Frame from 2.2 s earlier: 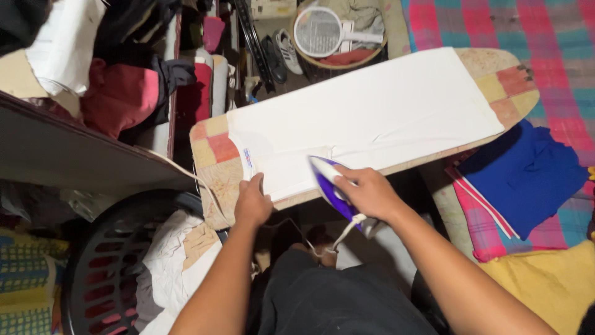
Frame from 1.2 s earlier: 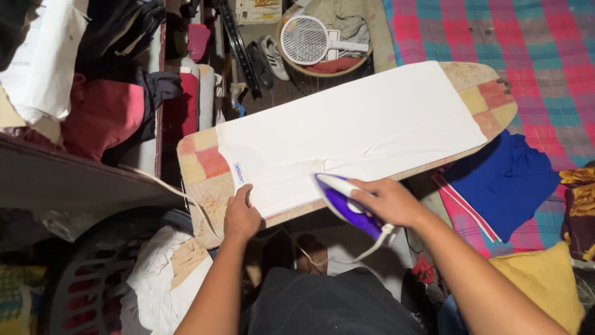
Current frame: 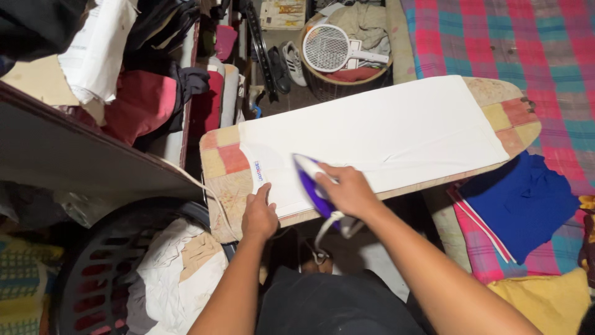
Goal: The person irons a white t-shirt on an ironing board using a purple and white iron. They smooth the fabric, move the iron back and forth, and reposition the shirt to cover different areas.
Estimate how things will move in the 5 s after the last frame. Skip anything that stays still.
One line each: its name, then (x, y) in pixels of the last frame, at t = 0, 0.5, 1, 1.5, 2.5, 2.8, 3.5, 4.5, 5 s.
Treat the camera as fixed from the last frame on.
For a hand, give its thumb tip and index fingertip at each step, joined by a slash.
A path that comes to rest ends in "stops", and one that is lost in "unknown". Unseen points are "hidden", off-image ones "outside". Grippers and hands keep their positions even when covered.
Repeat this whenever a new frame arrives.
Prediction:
purple and white iron: (319, 186) (352, 183) (318, 186) (339, 179) (313, 185) (360, 186) (298, 213) (330, 208) (343, 205)
right hand: (318, 176)/(318, 167) (353, 162)/(354, 158) (319, 171)/(319, 167) (341, 168)/(340, 163) (314, 170)/(314, 167) (363, 168)/(365, 162) (295, 208)/(298, 205) (332, 200)/(329, 191) (348, 196)/(345, 186)

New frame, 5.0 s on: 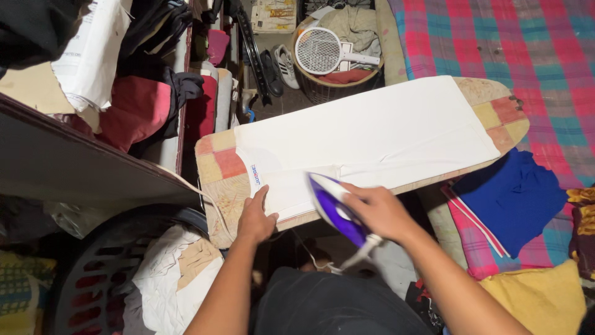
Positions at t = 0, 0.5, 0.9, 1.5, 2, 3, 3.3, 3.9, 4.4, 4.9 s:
purple and white iron: (340, 207) (347, 190) (323, 183) (349, 188) (308, 189) (350, 188) (356, 188) (279, 170) (217, 146) (211, 164)
left hand: (275, 218)/(265, 186) (274, 219)/(264, 187) (276, 219)/(266, 187) (276, 223)/(265, 191) (277, 221)/(267, 189) (275, 219)/(265, 187) (276, 218)/(265, 186) (284, 170)/(292, 186) (242, 171)/(230, 158) (237, 189)/(222, 177)
right hand: (345, 198)/(341, 189) (348, 172)/(350, 166) (323, 172)/(326, 163) (350, 170)/(353, 163) (311, 175)/(309, 174) (357, 175)/(357, 169) (366, 175)/(365, 170) (292, 175)/(287, 165) (298, 184)/(295, 172) (314, 195)/(311, 185)

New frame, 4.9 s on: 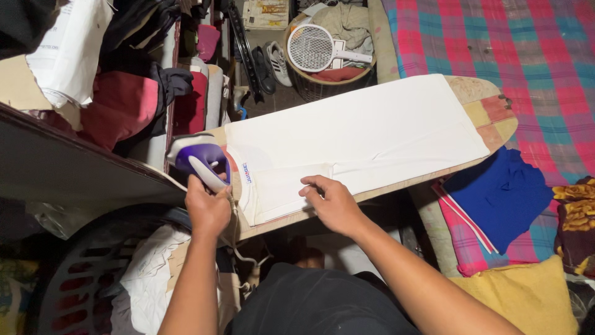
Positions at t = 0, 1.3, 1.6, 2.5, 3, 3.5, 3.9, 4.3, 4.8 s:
white t-shirt: (356, 146) (356, 146) (356, 146) (356, 146) (356, 146) (356, 146) (356, 146) (350, 159) (357, 137)
left hand: (229, 187)/(214, 174) (313, 172)/(312, 172) (329, 151)/(327, 154) outside unknown
right hand: (307, 192)/(304, 182) (377, 178)/(375, 173) (404, 167)/(400, 164) (338, 116)/(331, 115) (332, 116)/(328, 118) (339, 121)/(334, 121) (364, 94)/(363, 89) (369, 105)/(367, 109) (384, 92)/(383, 96)

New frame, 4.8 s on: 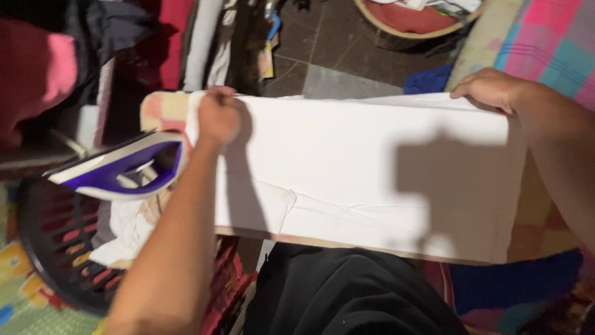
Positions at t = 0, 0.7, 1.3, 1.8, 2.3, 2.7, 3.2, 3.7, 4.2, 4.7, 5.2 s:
white t-shirt: (358, 172) (336, 173) (332, 166) (335, 174) (335, 189) (340, 184) (336, 188) (333, 191) (334, 188) (335, 197) (335, 199)
left hand: (226, 96)/(230, 91) (222, 91)/(206, 94) (192, 72)/(191, 65) (177, 90)/(172, 73) (177, 120)/(170, 108) (195, 143)/(193, 140) (192, 128)/(183, 120) (225, 106)/(211, 98) (239, 100)/(229, 97) (214, 105)/(216, 97) (207, 218)/(213, 210)
right hand: (453, 94)/(451, 95) (463, 86)/(470, 88) (486, 89)/(488, 89) (495, 106)/(496, 104) (498, 137)/(498, 133) (483, 159)/(483, 157) (459, 168)/(457, 159) (362, 172)/(363, 139) (370, 174)/(371, 148) (367, 192)/(370, 164) (361, 194)/(362, 166)

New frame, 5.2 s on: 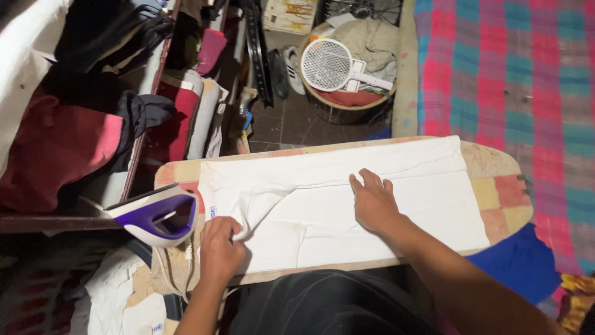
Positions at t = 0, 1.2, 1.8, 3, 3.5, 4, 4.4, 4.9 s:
purple and white iron: (156, 217) (156, 217) (156, 217) (156, 217) (156, 217) (156, 217) (142, 213) (188, 225)
left hand: (230, 240)/(236, 231) (310, 186)/(313, 177) (298, 193)/(303, 179) (305, 190)/(306, 180) (267, 239)/(267, 218) (188, 252)/(155, 247) (170, 221)/(155, 224) (196, 216)/(194, 223)
right hand: (359, 198)/(353, 176) (462, 172)/(461, 165) (467, 173)/(464, 169) (453, 161)/(450, 141) (367, 207)/(366, 179) (277, 274)/(275, 240) (350, 270)/(358, 239) (364, 251)/(362, 225)

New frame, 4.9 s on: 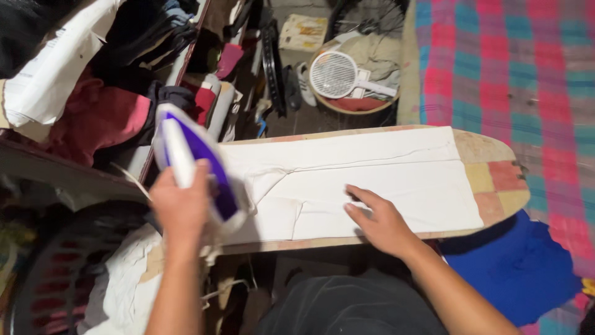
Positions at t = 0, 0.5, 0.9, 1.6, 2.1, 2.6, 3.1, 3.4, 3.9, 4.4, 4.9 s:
purple and white iron: (197, 167) (366, 133) (382, 156) (289, 137) (261, 134) (256, 133) (263, 136) (278, 138) (276, 141) (279, 142) (268, 139)
left hand: (204, 163)/(202, 172) (384, 131)/(386, 139) (322, 155)/(320, 157) (228, 160)/(225, 152) (232, 161)/(227, 149) (234, 163)/(225, 146) (234, 164)/(228, 144) stops
right hand: (348, 208)/(349, 189) (389, 176)/(385, 142) (390, 149)/(384, 151) (285, 130)/(289, 132) (254, 123)/(259, 124) (252, 124)/(254, 125) (254, 126)/(261, 127) (272, 128)/(276, 129) (272, 128)/(279, 132) (275, 129)/(278, 130) (258, 126)/(264, 123)

